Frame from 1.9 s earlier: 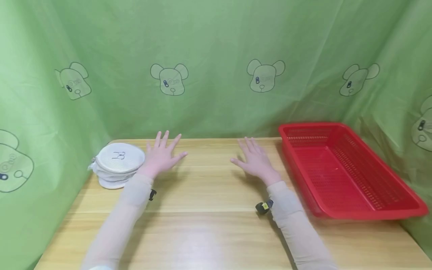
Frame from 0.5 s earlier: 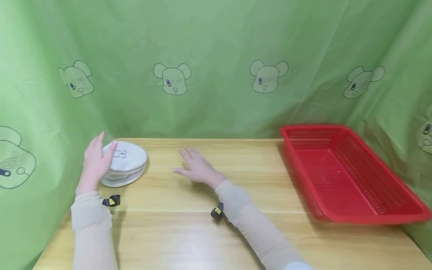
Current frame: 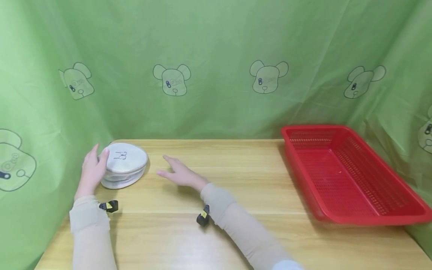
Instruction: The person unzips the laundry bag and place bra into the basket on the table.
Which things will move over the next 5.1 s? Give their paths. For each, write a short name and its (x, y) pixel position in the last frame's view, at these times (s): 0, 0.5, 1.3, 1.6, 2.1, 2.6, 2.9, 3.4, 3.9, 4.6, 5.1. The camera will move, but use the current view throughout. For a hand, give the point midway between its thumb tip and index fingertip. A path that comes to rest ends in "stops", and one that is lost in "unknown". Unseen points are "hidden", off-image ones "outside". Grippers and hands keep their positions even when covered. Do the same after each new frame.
round white mesh laundry bag: (124, 164) (124, 164) (130, 164) (135, 164) (142, 165) (150, 165) (156, 165) (169, 166) (183, 166) (197, 167) (204, 169)
left hand: (114, 145) (114, 152) (125, 158) (129, 158) (136, 159) (145, 159) (151, 159) (163, 159) (177, 159) (191, 161) (199, 164)
right hand: (173, 162) (167, 161) (170, 163) (172, 163) (176, 164) (183, 165) (188, 166) (199, 168) (213, 169) (227, 171) (235, 174)

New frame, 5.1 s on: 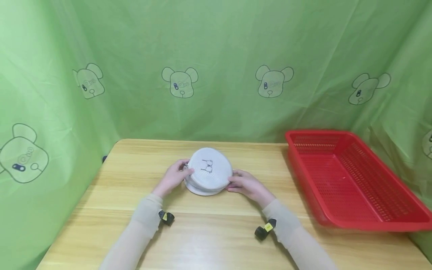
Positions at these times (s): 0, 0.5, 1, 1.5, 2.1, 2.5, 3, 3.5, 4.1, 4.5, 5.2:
right hand: (238, 176) (241, 176) (245, 167) (239, 163) stops

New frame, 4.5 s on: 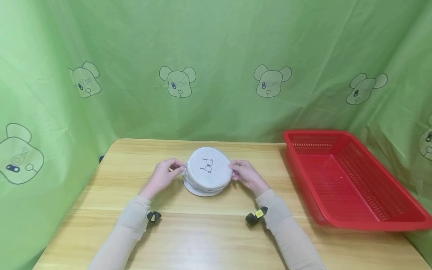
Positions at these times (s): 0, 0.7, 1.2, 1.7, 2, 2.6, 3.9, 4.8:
left hand: (196, 167) (196, 171) (197, 174) (198, 176) (199, 177) (200, 179) (197, 179) (190, 174)

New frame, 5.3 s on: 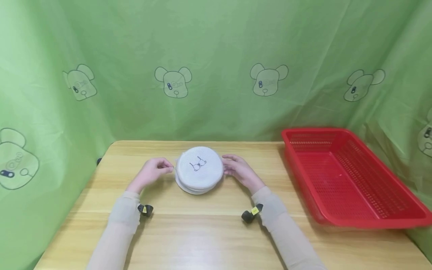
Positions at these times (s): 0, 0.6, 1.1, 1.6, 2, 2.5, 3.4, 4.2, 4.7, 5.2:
left hand: (184, 168) (186, 157) (192, 154) (192, 154) (192, 155) (192, 156) (191, 159) (189, 164) (189, 167) (189, 169)

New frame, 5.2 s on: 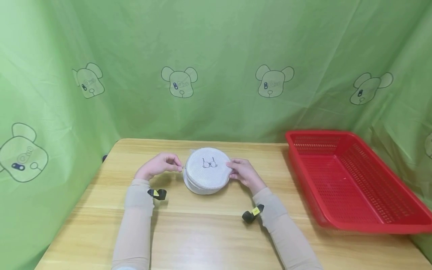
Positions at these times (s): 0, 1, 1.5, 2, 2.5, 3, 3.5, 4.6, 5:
left hand: (192, 168) (191, 168) (189, 165) (189, 162) (191, 163) (194, 163) (195, 163) (193, 159) (192, 160)

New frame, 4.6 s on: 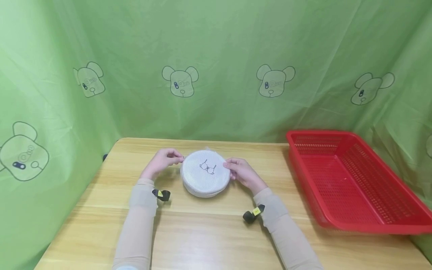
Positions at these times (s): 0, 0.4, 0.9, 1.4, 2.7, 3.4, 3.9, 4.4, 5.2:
right hand: (233, 164) (234, 164) (234, 164) (234, 164) (234, 164) (235, 163) (237, 161) (236, 155) (235, 157)

